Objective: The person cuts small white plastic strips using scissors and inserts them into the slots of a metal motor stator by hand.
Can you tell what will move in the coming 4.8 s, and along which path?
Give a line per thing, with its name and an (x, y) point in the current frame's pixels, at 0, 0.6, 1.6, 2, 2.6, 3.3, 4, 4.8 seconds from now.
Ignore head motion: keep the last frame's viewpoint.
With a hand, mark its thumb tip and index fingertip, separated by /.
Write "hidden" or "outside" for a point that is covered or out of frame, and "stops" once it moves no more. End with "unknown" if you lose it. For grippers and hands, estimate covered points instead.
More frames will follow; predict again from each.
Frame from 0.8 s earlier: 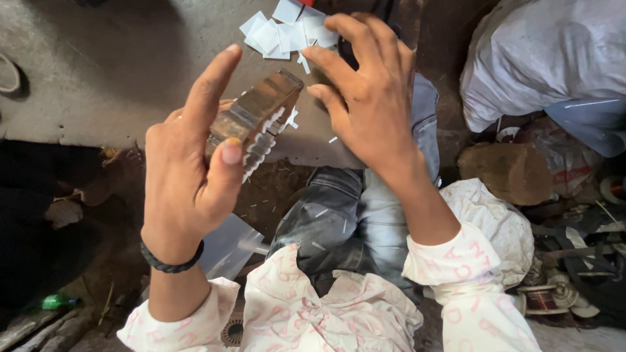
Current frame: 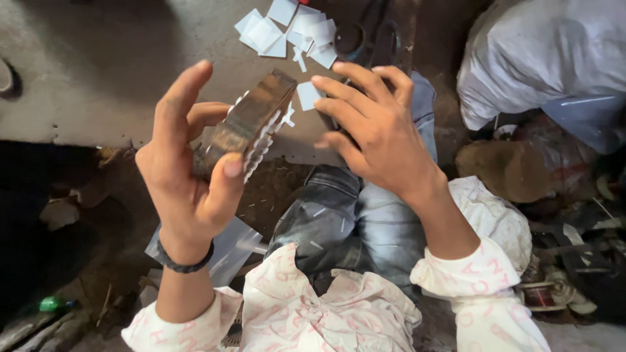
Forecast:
metal motor stator: (249, 125) (293, 67) (283, 88) (283, 88) (283, 88) (283, 91) (271, 103) (271, 101)
small white plastic piece: (309, 95) (346, 168) (360, 185) (357, 178) (363, 177) (315, 143) (288, 120) hidden
left hand: (241, 149)/(194, 76) (328, 32)/(297, 2) (349, 186)/(352, 183) (349, 179)/(349, 158) (357, 175)/(355, 167) (306, 69)/(309, 61) (284, 99)/(284, 82) (284, 95)/(262, 53)
right hand: (317, 142)/(321, 108) (353, 168)/(359, 162) (380, 176)/(373, 174) (367, 164)/(374, 166) (372, 175)/(369, 157) (323, 144)/(331, 136) (299, 125)/(304, 116) (290, 128)/(311, 114)

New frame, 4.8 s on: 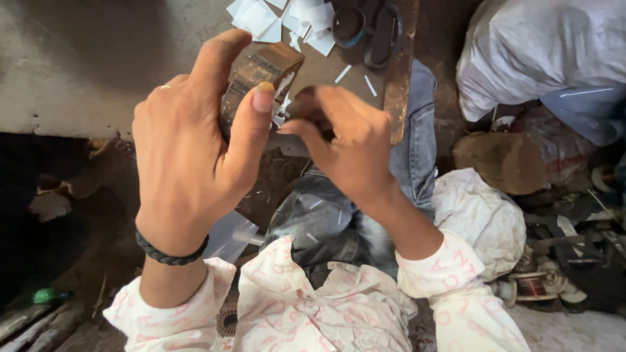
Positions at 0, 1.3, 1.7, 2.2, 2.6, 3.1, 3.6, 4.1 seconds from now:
metal motor stator: (258, 90) (222, 113) (229, 107) (279, 78) (279, 78) (279, 78) (279, 78) (261, 81)
small white plastic piece: hidden hidden (304, 12) (368, 145) (349, 181) (325, 181) (320, 142) (284, 102)
left hand: (269, 83)/(246, 38) (215, 134)/(190, 91) (220, 94)/(205, 67) (321, 74)/(279, 57) (348, 186)/(346, 171) (316, 184)/(323, 182) (214, 124)/(225, 111) (209, 110)/(251, 112)
right hand: (279, 119)/(301, 104) (251, 30)/(246, 2) (276, 16)/(284, 3) (374, 138)/(386, 115) (363, 169)/(365, 165) (341, 178)/(334, 167) (327, 143)/(332, 133) (295, 109)/(300, 98)

